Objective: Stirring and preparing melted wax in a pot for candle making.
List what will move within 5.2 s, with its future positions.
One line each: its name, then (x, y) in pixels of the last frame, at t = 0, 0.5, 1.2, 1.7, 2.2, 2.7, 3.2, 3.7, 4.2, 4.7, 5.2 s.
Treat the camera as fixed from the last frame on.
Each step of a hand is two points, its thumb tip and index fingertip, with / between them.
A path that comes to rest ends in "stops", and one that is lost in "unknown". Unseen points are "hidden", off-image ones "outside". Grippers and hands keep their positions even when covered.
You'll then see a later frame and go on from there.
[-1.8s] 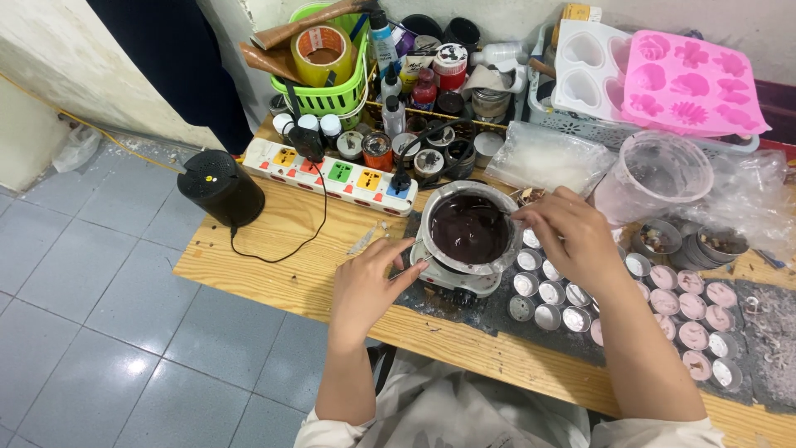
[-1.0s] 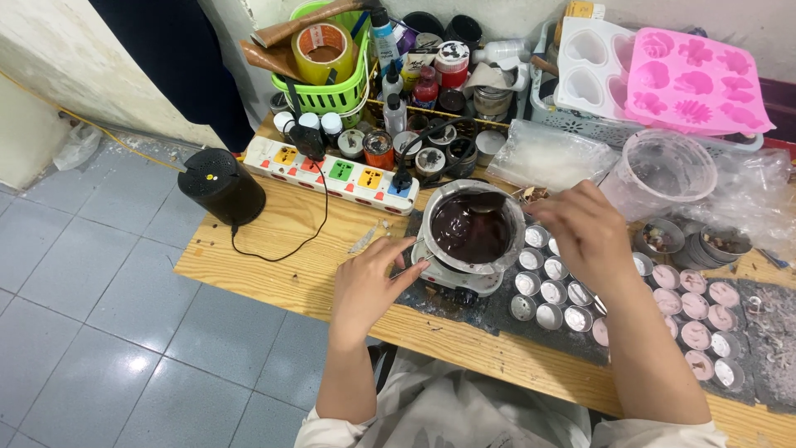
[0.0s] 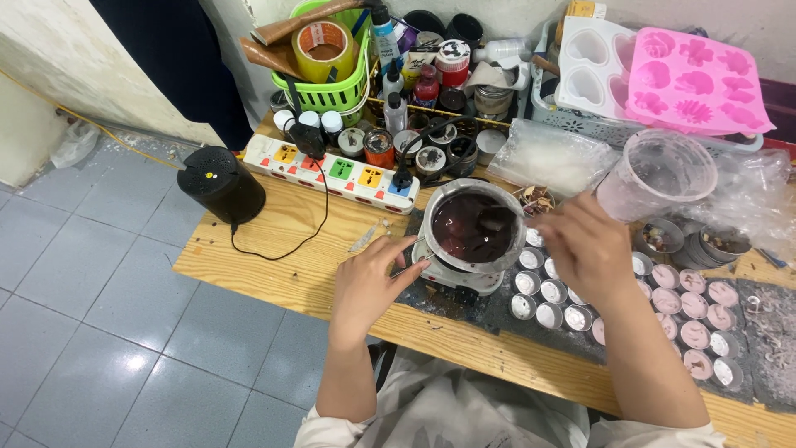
metal spoon: (510, 220) (508, 221) (514, 221) (498, 212) (519, 217) (528, 209) stops
metal tweezers: (596, 298) (596, 298) (596, 298) (596, 298) (596, 298) (602, 280) (730, 289) (699, 306) (697, 284) (557, 255) (749, 275)
pink wax tealight cup: (641, 290) (641, 290) (641, 290) (641, 290) (641, 290) (641, 290) (641, 290) (641, 286) (610, 250) (485, 237) (483, 239)
right hand: (543, 215)/(535, 219) (543, 192)/(521, 206) (532, 211)/(525, 212) (549, 197)/(531, 203) (547, 203)/(541, 196) (591, 295)/(607, 286) (717, 292)/(725, 277) (690, 303)/(698, 297) (691, 284)/(693, 278) (535, 249)/(542, 241) (723, 268)/(737, 264)

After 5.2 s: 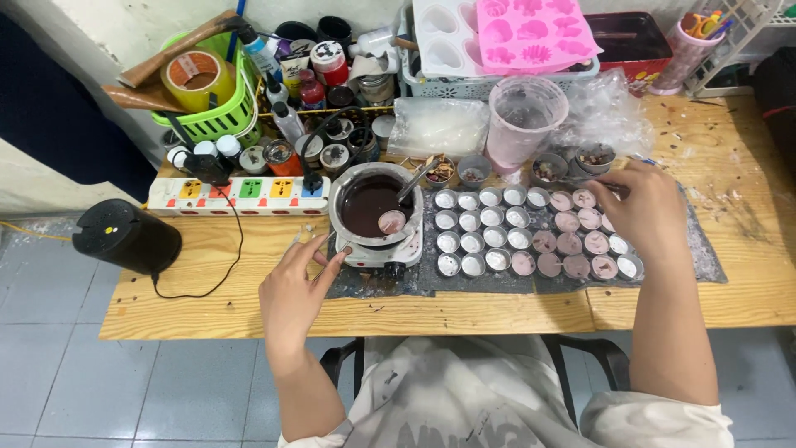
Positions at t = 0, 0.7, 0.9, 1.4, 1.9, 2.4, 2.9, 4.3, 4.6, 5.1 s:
metal spoon: (415, 180) (415, 180) (415, 180) (415, 180) (415, 180) (415, 180) (415, 180) (374, 198) (395, 191) (393, 196)
metal tweezers: (590, 183) (610, 185) (568, 179) (403, 203) (564, 185) (580, 206) (544, 209) hidden (473, 234) (473, 234)
pink wax tealight cup: (561, 200) (564, 176) (520, 168) (374, 204) (368, 204) (368, 204) (368, 204) hidden hidden hidden
right hand: (588, 185)/(599, 179) (613, 185)/(619, 188) (578, 179)/(582, 172) (405, 204)/(412, 203) (561, 197)/(570, 186) (579, 207)/(588, 206) (541, 205)/(544, 197) (390, 194)/(380, 188) (410, 190)/(406, 187) (410, 189)/(405, 191)

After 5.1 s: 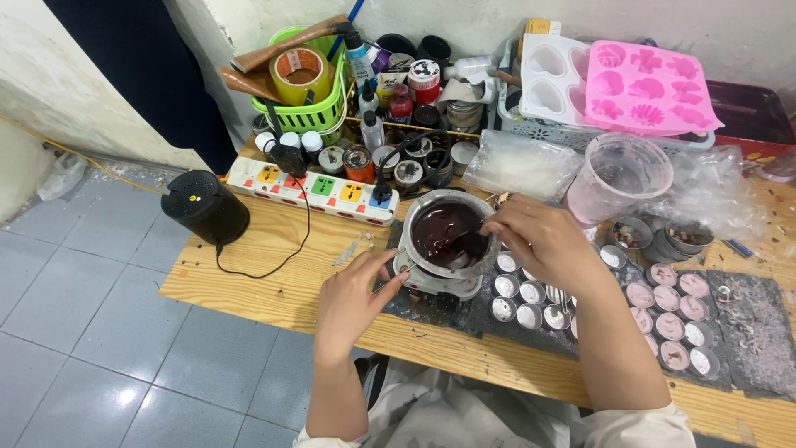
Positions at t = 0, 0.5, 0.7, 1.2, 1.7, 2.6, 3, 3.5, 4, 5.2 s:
left hand: (406, 276)/(396, 256) (406, 276)/(394, 255) (407, 277)/(396, 256) (407, 278)/(396, 256) (405, 277)/(394, 256) (396, 270)/(393, 243) (400, 272)/(395, 245) (405, 274)/(395, 248) (414, 283)/(403, 260) (433, 296)/(419, 268)
right hand: (492, 230)/(486, 230) (491, 231)/(488, 233) (486, 222)/(486, 215) (490, 218)/(490, 215) (487, 221)/(491, 217) (515, 234)/(473, 227) (523, 240)/(498, 230) (500, 240)/(485, 227) (496, 245)/(494, 234) (484, 248)/(482, 229)

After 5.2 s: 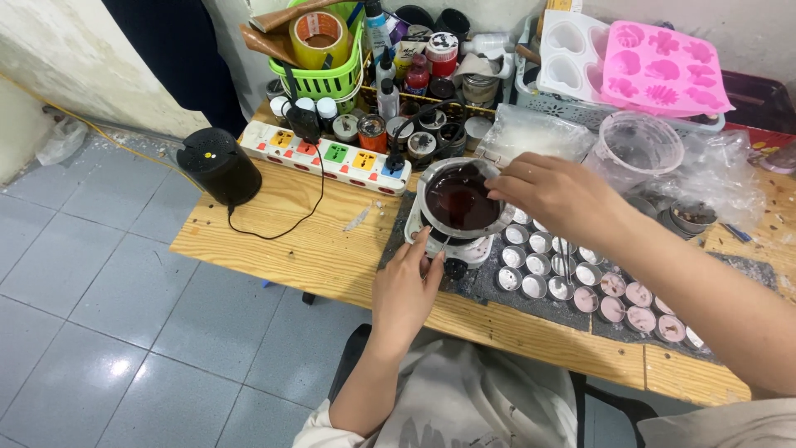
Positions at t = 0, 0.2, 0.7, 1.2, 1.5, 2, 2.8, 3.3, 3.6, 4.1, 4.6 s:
metal spoon: (485, 188) (494, 203) (486, 199) (499, 208) (498, 165) (475, 204) (495, 196) (509, 198) (495, 191) (491, 186) (504, 192)
left hand: (441, 256)/(427, 230) (441, 256)/(426, 228) (442, 254)/(426, 228) (430, 250)/(418, 222) (413, 228)/(411, 200) (402, 216)/(412, 189) (404, 219)/(416, 190) (409, 232)/(392, 193) (391, 221)/(361, 194) (380, 219)/(371, 203) (381, 223)/(379, 209)
right hand: (496, 203)/(494, 185) (502, 212)/(503, 198) (497, 213)/(507, 204) (521, 182)/(518, 187) (516, 161)/(519, 155) (499, 204)/(483, 199) (521, 198)/(513, 192) (537, 176)/(521, 186) (546, 174)/(528, 178) (511, 196)/(509, 192) (544, 163)/(526, 176)

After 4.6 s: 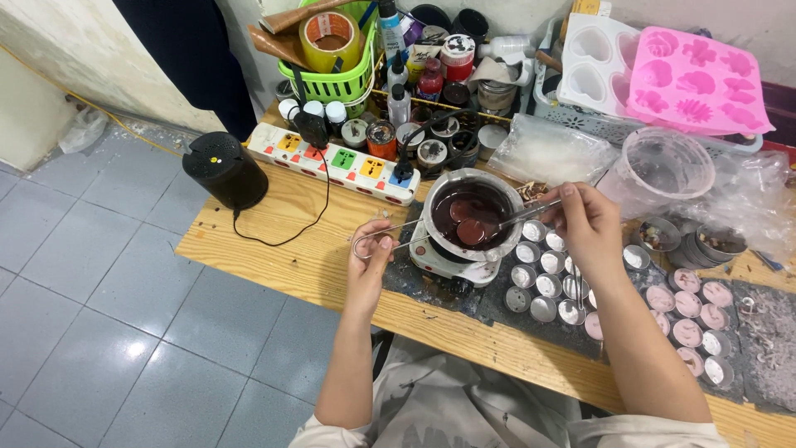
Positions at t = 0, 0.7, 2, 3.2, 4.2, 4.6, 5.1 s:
metal spoon: (521, 214) (513, 205) (504, 211) (500, 206) (504, 211) (492, 222) (511, 208)
right hand: (566, 187)/(546, 198) (549, 184)/(529, 193) (544, 197)/(533, 203) (518, 212)/(515, 207) (530, 220)/(529, 214) (524, 226)/(514, 222) (543, 190)/(528, 197)

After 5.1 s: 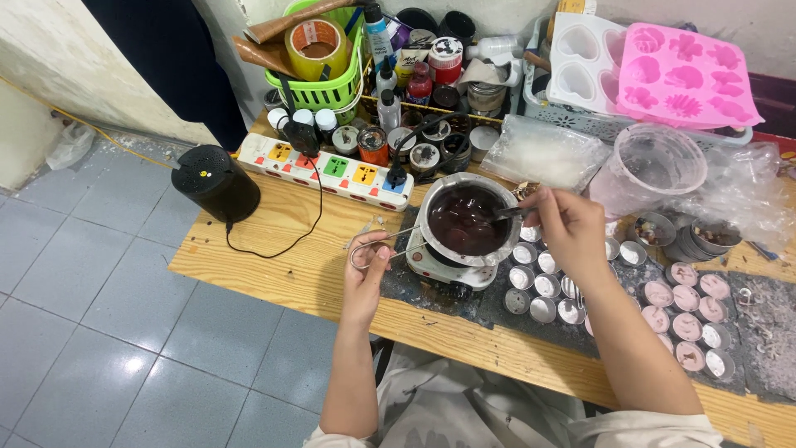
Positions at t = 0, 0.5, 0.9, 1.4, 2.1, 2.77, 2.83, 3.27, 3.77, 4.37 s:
right hand: (539, 193)/(525, 201) (556, 183)/(536, 191) (539, 192)/(523, 204) (543, 189)/(529, 195) (544, 192)/(526, 200) (545, 193)/(528, 206) (548, 191)/(530, 204) (530, 212)/(528, 216) (553, 184)/(532, 199) (572, 192)/(558, 202)

